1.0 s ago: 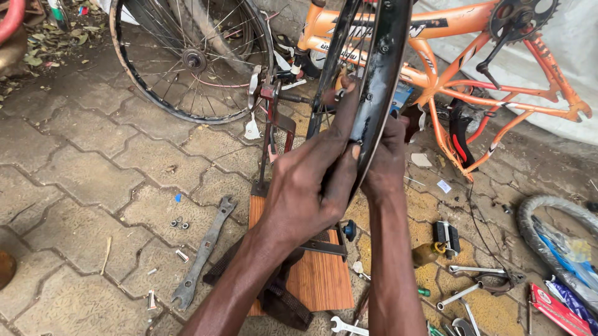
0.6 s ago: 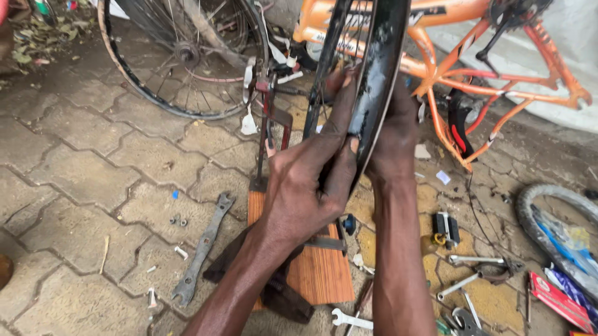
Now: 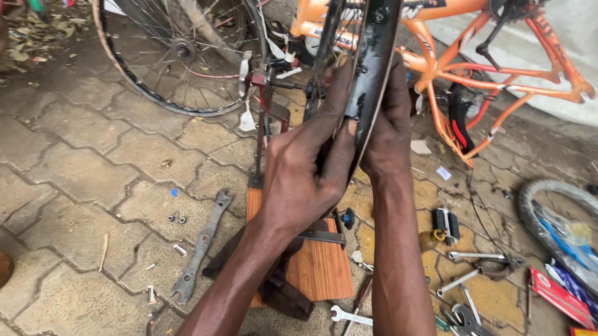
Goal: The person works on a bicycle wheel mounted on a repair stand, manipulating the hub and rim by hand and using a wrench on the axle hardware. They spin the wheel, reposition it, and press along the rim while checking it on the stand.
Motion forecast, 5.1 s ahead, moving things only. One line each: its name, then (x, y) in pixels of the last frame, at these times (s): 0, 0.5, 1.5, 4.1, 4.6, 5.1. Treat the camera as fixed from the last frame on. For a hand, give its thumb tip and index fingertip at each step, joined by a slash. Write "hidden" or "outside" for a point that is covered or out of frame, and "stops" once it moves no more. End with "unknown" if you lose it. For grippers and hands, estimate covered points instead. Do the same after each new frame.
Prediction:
black bicycle wheel without tire: (351, 79) (354, 74) (348, 73) (396, 82) (384, 78) (343, 66)
left hand: (341, 127)/(343, 84) (352, 98)/(350, 68) (338, 153)/(315, 99) (395, 29)/(404, 57) (382, 13)/(388, 62) outside/(380, 46)
right hand: (355, 88)/(366, 63) (383, 90)/(371, 78) (350, 111)/(369, 109) unknown

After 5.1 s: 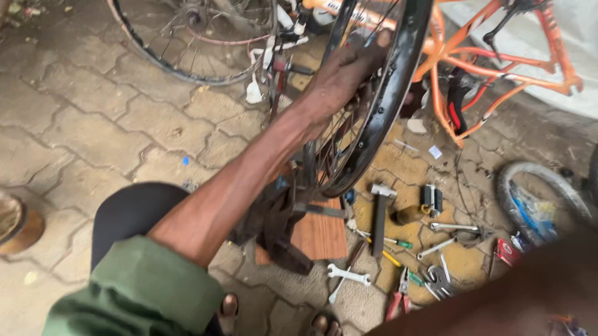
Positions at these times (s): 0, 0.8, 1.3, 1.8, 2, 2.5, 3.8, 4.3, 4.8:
black bicycle wheel without tire: (369, 84) (381, 65) (379, 65) (372, 65) (372, 63) (379, 66) (379, 68) stops
left hand: (381, 40)/(398, 69) (371, 64)/(379, 53) (374, 46)/(363, 34) (378, 114)/(374, 52) (383, 101)/(374, 37) (382, 94)/(376, 38) (382, 110)/(374, 50) (382, 107)/(374, 46) (392, 96)/(377, 45)
right hand: (561, 129)/(594, 112) (388, 77)/(399, 40) (397, 70)/(412, 37) (381, 94)/(389, 72) (397, 73)/(394, 56) (398, 60)/(408, 68) (380, 77)/(387, 55) (380, 80)/(388, 63) (387, 82)/(398, 63)

